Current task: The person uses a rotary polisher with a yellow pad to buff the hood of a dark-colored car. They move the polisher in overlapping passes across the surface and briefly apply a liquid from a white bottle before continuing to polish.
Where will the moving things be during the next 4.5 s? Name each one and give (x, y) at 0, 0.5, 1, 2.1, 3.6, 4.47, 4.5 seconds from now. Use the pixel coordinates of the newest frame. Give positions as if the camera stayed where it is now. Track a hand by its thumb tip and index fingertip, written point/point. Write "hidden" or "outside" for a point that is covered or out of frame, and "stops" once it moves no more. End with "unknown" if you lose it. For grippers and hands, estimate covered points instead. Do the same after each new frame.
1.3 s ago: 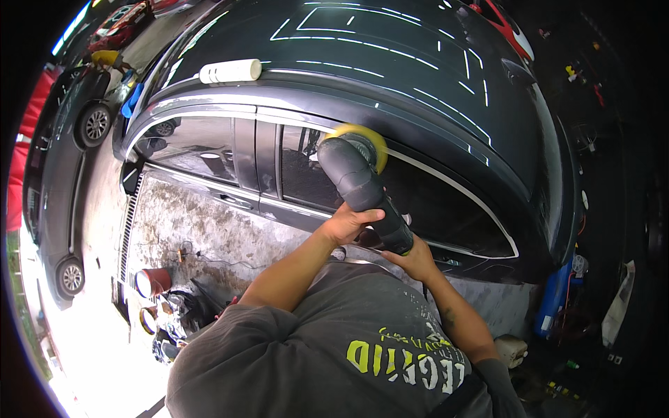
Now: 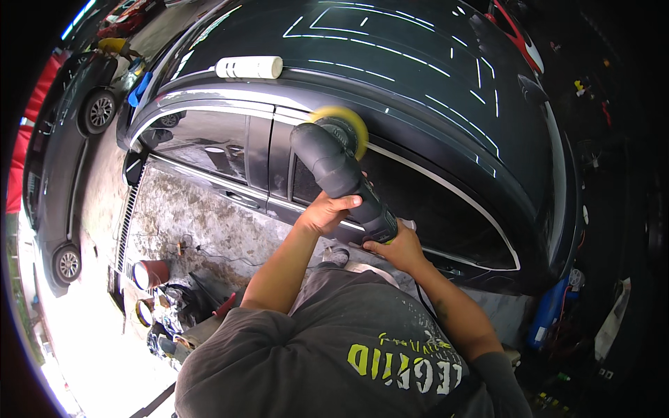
black rotary polisher with yellow pad: (342, 175) (305, 149) (420, 178) (384, 175) (316, 163) (302, 171) (304, 173)
left hand: (359, 199)/(362, 174) (318, 162)/(327, 145) (434, 210)/(433, 190) (408, 208)/(409, 187) (337, 181)/(342, 160) (312, 184)/(321, 163) (315, 186)/(324, 165)
right hand: (364, 247)/(382, 220) (346, 227)/(362, 199) (399, 258)/(413, 249) (393, 247)/(403, 232) (353, 224)/(374, 209) (340, 231)/(362, 213) (342, 233)/(364, 215)

